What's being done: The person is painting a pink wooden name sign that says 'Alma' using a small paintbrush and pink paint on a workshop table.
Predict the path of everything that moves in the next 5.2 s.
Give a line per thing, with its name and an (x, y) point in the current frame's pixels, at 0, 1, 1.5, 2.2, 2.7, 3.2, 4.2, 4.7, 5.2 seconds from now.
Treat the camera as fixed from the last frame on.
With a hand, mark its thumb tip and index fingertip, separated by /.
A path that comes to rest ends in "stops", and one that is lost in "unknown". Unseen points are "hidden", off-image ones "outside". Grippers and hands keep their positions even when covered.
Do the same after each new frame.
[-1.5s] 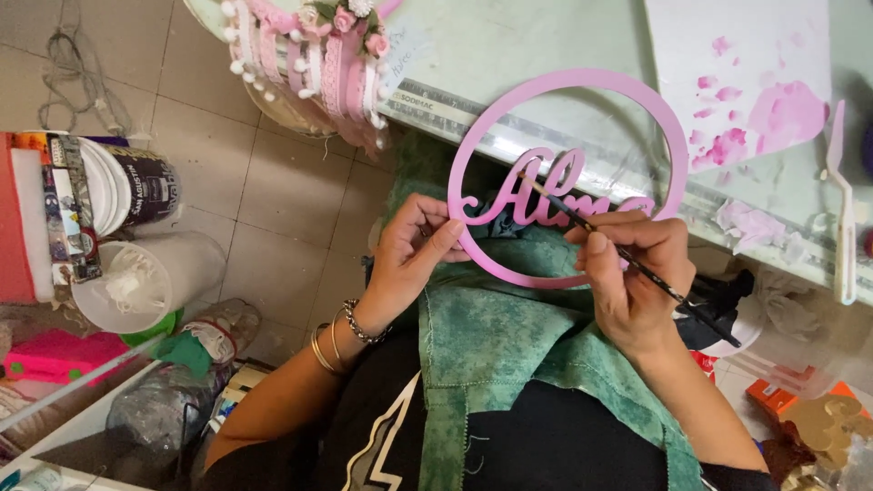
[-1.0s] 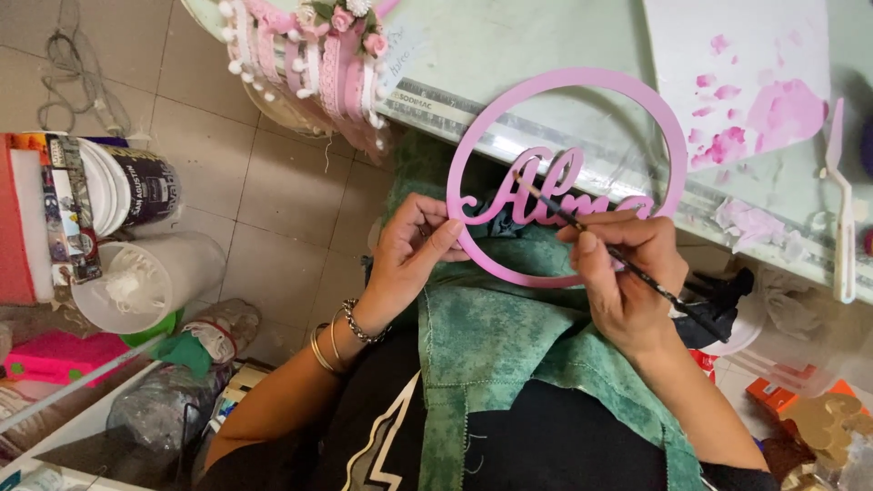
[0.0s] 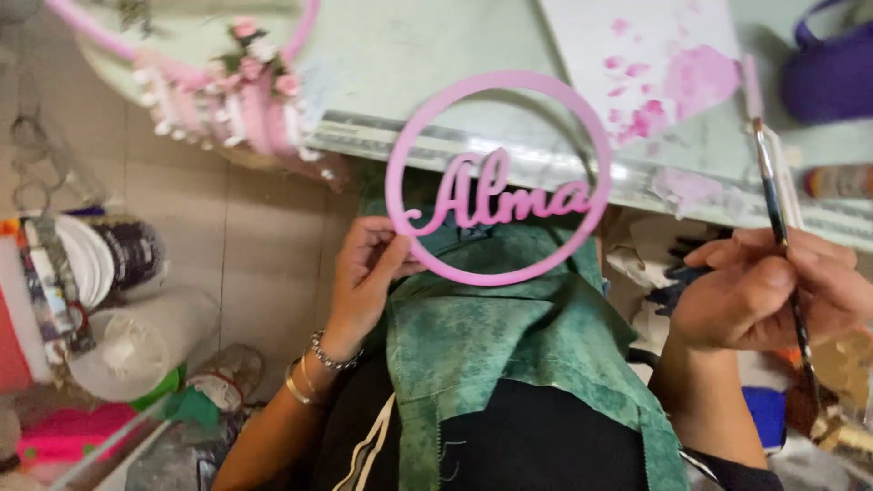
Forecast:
pink round 'Alma' name sign: (498, 179) (469, 184) (451, 190) (451, 196) (445, 196) (455, 196) (459, 193) (460, 193) (485, 173)
thin black paintbrush: (784, 252) outside outside outside (854, 137) (852, 148) (764, 159) (773, 158) (660, 205)
left hand: (406, 243)/(407, 233) (408, 272)/(411, 246) (399, 278)/(397, 254) (409, 290)/(408, 254) (406, 287)/(401, 253) (413, 287)/(410, 252) (416, 281)/(421, 264) (420, 279)/(428, 271) (419, 267)/(425, 244)
right hand: (794, 267)/(810, 261) outside outside (836, 144)/(846, 145) (822, 99)/(808, 106) (825, 109)/(818, 115) (717, 137)/(713, 137) (722, 134)/(720, 136) (628, 191)/(627, 185)

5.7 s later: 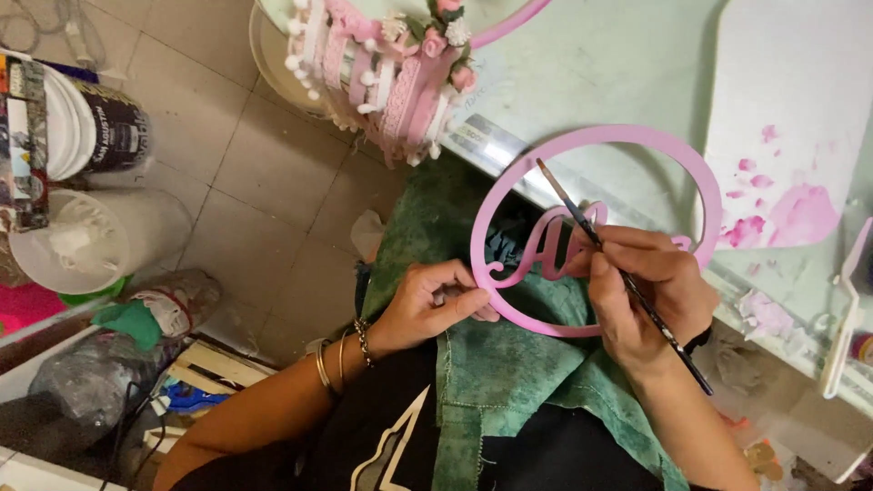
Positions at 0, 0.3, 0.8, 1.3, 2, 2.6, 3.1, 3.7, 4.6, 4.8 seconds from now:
pink round 'Alma' name sign: (595, 230) (594, 229) (594, 228) (593, 229) (551, 230) (543, 221) (581, 228) (593, 226) stops
thin black paintbrush: (623, 276) (619, 263) (621, 265) (616, 272) outside outside outside (644, 257) (629, 259) (612, 270)
left hand: (487, 300)/(487, 300) (485, 300)/(486, 297) (483, 297)/(483, 298) (483, 299)/(481, 300) (475, 292)/(476, 289) (472, 283)/(474, 288) (483, 291)/(486, 285) (481, 297)/(483, 292) stops
right hand: (601, 263)/(616, 263) (596, 249)/(611, 248) (589, 248)/(601, 249) (585, 258)/(590, 256) outside outside outside/(831, 362) (615, 240)/(633, 244) (603, 236)/(612, 240) (589, 251)/(597, 253)

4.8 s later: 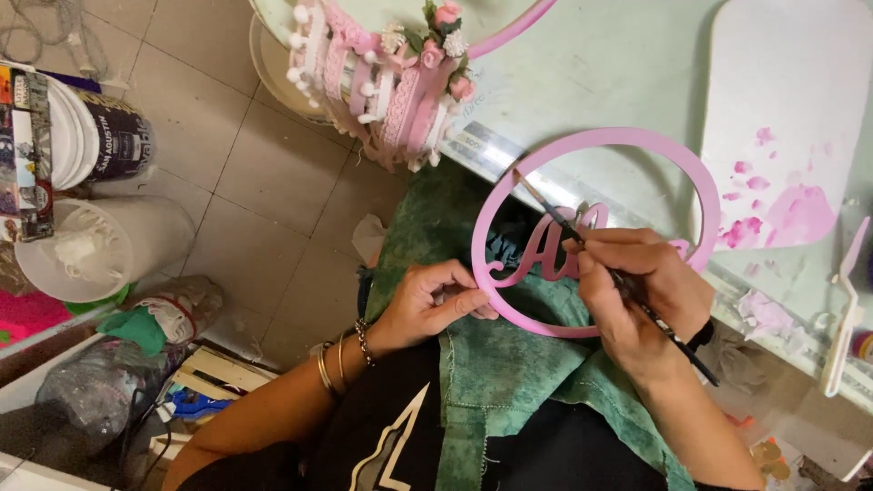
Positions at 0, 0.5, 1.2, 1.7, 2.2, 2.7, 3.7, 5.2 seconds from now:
pink round 'Alma' name sign: (595, 232) (596, 234) (541, 230) (533, 228) (537, 228) (546, 232) (560, 233) (593, 234)
thin black paintbrush: (617, 278) (794, 334) outside outside outside outside outside (623, 284)
left hand: (484, 304)/(486, 298) (489, 300)/(489, 294) (464, 284)/(472, 266) (463, 279)/(468, 265) (463, 283)/(471, 262) (471, 282)/(477, 264) (476, 288)/(481, 275) (483, 286)/(478, 288)
right hand: (594, 259)/(602, 261) (790, 307)/(781, 317) outside outside outside outside outside/(861, 290) (571, 235)/(583, 234)

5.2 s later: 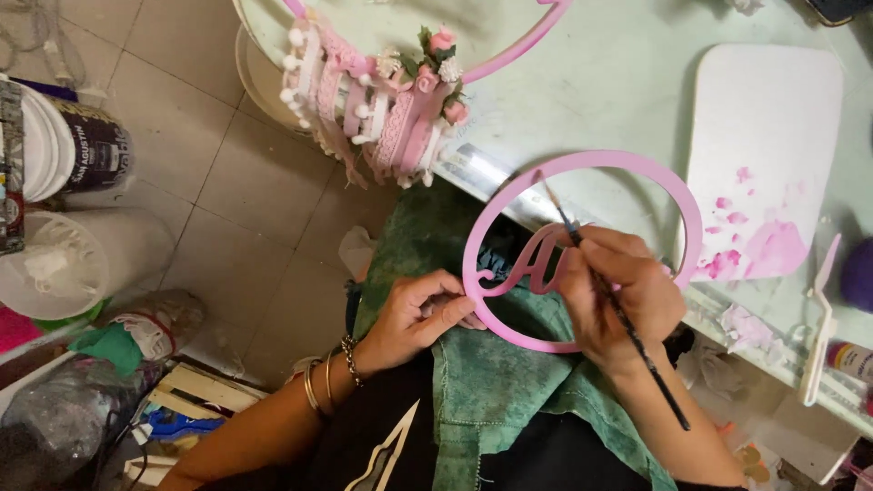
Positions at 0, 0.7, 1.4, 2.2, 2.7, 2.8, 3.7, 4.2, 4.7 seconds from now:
pink round 'Alma' name sign: (582, 251) (581, 250) (580, 249) (582, 251) (528, 241) (511, 229) (544, 223) (550, 224) (559, 212)
thin black paintbrush: (612, 300) (605, 311) (594, 313) (614, 342) (779, 346) (781, 336) (801, 309) stops
left hand: (474, 303)/(470, 305) (474, 303)/(470, 305) (474, 302)/(470, 304) (483, 308)/(481, 303) (445, 307)/(444, 287) (438, 297)/(438, 277) (479, 308)/(493, 294) (523, 354)/(527, 339) (499, 342)/(490, 351)
right hand: (562, 252)/(574, 252) (557, 257)/(570, 254) (545, 256)/(558, 251) (568, 309)/(572, 316) outside outside unknown

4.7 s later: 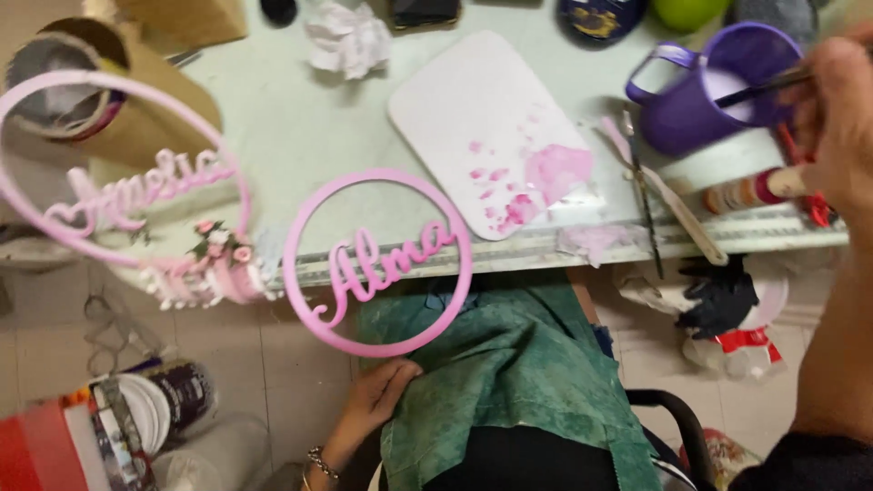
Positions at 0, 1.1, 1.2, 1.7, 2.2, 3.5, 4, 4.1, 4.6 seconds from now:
wider flat paintbrush with dark handle: (798, 76) (699, 312) (682, 316) (699, 331) (694, 310) (571, 210) stops
left hand: (410, 371)/(420, 381) (419, 366)/(424, 344) (414, 376)/(424, 355) (409, 381)/(413, 378) (386, 378)/(389, 399) (397, 337)/(413, 355) stops
right hand: (795, 71)/(797, 86) (711, 351)/(713, 349) (696, 352)/(698, 346) (712, 357)/(707, 359) (739, 336)/(713, 348) (564, 217)/(576, 217) (560, 221)/(569, 218) stops

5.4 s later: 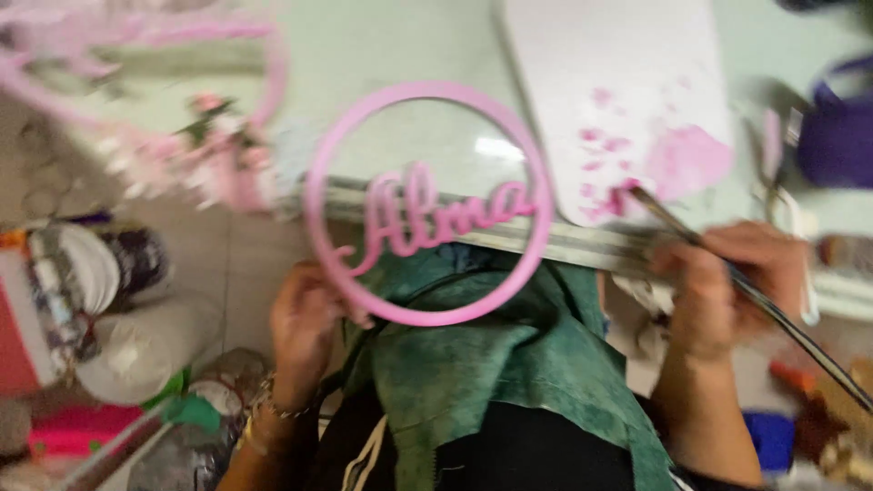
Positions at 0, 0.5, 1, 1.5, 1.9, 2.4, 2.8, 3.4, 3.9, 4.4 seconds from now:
pink round 'Alma' name sign: (428, 203) (427, 201) (441, 230) (468, 256) (475, 256) stops
wider flat paintbrush with dark handle: (750, 292) (784, 310) (726, 380) (652, 337) (512, 322) (489, 313) (491, 313) (474, 323) (489, 315) (467, 314)
left hand: (336, 300)/(339, 277) (351, 296)/(353, 261) (380, 316)/(385, 296) (384, 327)/(391, 324) (391, 319)/(395, 316) (391, 318)/(395, 316) (391, 318)/(395, 316) stops
right hand: (694, 240)/(714, 242) (777, 314)/(773, 289) (707, 335)/(684, 342) (612, 295)/(588, 298) (466, 276)/(483, 278) (444, 271)/(463, 270) (442, 274)/(459, 274) (431, 278)/(448, 281) (433, 290)/(450, 295) (399, 311)/(411, 308)

